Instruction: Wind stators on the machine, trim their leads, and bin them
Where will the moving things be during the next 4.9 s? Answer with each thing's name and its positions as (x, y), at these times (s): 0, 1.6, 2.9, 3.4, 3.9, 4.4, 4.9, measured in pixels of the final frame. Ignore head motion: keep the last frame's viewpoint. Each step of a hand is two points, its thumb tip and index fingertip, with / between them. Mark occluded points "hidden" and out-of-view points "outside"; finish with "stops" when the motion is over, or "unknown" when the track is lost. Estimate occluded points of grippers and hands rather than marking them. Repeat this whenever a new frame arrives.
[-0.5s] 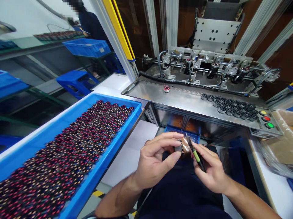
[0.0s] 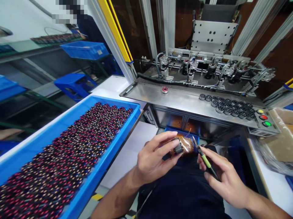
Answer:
wound stator with red coils: (178, 148) (177, 146) (91, 193) outside hidden hidden hidden
green-handled wire cutters: (205, 160) (199, 164) hidden hidden hidden (179, 102) (180, 99)
left hand: (177, 151)/(179, 143) (173, 150)/(178, 143) (97, 199)/(91, 178) outside/(66, 207) (5, 201)/(21, 185) (153, 89)/(153, 86) (167, 87)/(167, 86)
right hand: (206, 172)/(197, 148) (204, 179)/(189, 155) unknown

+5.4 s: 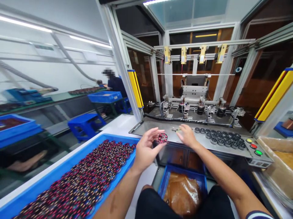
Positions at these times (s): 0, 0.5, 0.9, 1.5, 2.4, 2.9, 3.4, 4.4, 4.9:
wound stator with red coils: (163, 138) (181, 168) (182, 170) (182, 164) (187, 169) (189, 174) (185, 172) (186, 176) (184, 171)
left hand: (165, 142)/(158, 129) (178, 175)/(169, 162) (185, 178)/(172, 158) (187, 175)/(174, 147) (190, 179)/(188, 159) (193, 187)/(188, 162) (194, 182)/(188, 162) (194, 185)/(189, 167) (192, 182)/(187, 163)
right hand: (176, 133)/(177, 129) (185, 172)/(189, 180) (193, 200)/(190, 195) (188, 197)/(187, 194) (192, 184)/(199, 194) (193, 188)/(197, 182) (196, 176)/(198, 181) (196, 167)/(197, 176) (193, 178)/(193, 178)

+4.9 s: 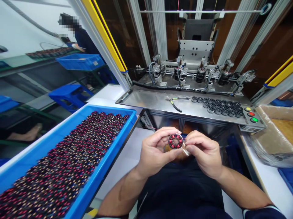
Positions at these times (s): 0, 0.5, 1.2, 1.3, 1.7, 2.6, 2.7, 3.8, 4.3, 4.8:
wound stator with red coils: (175, 141) (177, 143) (175, 144) (175, 144) (180, 149) (184, 148) (184, 147) (186, 137) (189, 140) (188, 138)
left hand: (184, 152)/(179, 133) (185, 153)/(180, 135) (182, 151)/(178, 134) (182, 151)/(179, 134) (185, 163)/(186, 142) (196, 164)/(186, 139) (194, 162)/(185, 139) (178, 141)/(186, 132) (184, 142)/(190, 141) (191, 150)/(185, 136)
right hand: (185, 148)/(185, 148) (190, 145)/(189, 149) (187, 153)/(185, 158) (186, 155)/(184, 157) (189, 168)/(184, 146) (198, 154)/(193, 155) (197, 152)/(192, 153) (196, 134)/(194, 139) (199, 139)/(195, 143) (198, 136)/(197, 144)

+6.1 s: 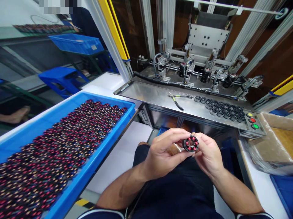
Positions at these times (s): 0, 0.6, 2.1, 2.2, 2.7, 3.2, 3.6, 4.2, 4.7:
wound stator with red coils: (190, 144) (190, 147) (192, 144) (194, 143) (192, 148) (186, 162) (181, 148) (191, 149) (192, 142)
left hand: (192, 154)/(194, 138) (186, 155)/(194, 143) (193, 156)/(193, 139) (191, 162)/(190, 139) (186, 154)/(195, 148) (175, 147)/(196, 172) (169, 144)/(173, 131) (176, 147)/(181, 133) (190, 153)/(190, 135)
right hand: (195, 136)/(193, 146) (196, 138)/(194, 148) (203, 148)/(200, 149) (204, 144)/(202, 147) (204, 150)/(200, 152) (196, 154)/(191, 158) (196, 141)/(194, 148) (202, 143)/(200, 150) (208, 140)/(205, 148)

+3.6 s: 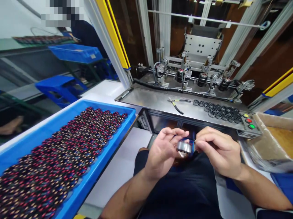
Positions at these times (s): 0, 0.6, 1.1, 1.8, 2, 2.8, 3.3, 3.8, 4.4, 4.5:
wound stator with red coils: (185, 148) (194, 149) (194, 143) (188, 138) (186, 135) (196, 144) (192, 143) (193, 143) (194, 156) (193, 156)
left hand: (174, 146)/(176, 133) (180, 148)/(183, 135) (193, 153)/(192, 137) (192, 150)/(187, 136) (188, 147)/(184, 133) (196, 160)/(190, 133) (197, 152)/(197, 135) (192, 148)/(197, 138) (193, 162)/(201, 151) (193, 163)/(200, 152)
right hand: (198, 141)/(196, 149) (204, 143)/(203, 150) (208, 140)/(206, 147) (203, 140)/(201, 151) (191, 146)/(188, 157) (193, 149)/(198, 137) (202, 149)/(204, 150) (213, 148)/(214, 143) (204, 151)/(201, 153) (207, 148)/(204, 150)

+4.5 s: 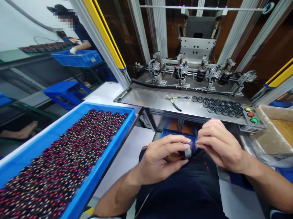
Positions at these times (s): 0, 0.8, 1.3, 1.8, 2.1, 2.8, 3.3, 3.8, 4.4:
wound stator with red coils: (186, 153) (161, 139) (149, 133) (158, 135) (160, 133) (170, 137) (172, 136) (170, 140) (169, 142)
green-handled wire cutters: (174, 100) (174, 100) (174, 101) (188, 97) (192, 143) (190, 159) (189, 157) (188, 159) (185, 157)
left hand: (187, 160)/(192, 149) (166, 149)/(164, 132) (152, 137)/(152, 125) (158, 132)/(159, 127) (161, 129)/(162, 126) (174, 143)/(172, 129) (175, 144)/(173, 130) (170, 140)/(170, 134) (170, 143)/(171, 137)
right hand: (201, 144)/(198, 147) (177, 113)/(178, 108) (176, 106)/(176, 101) (188, 93)/(187, 97) (198, 143)/(188, 139) (192, 171)/(185, 149) (192, 167)/(184, 149) (190, 169)/(183, 149) (189, 165)/(179, 147)

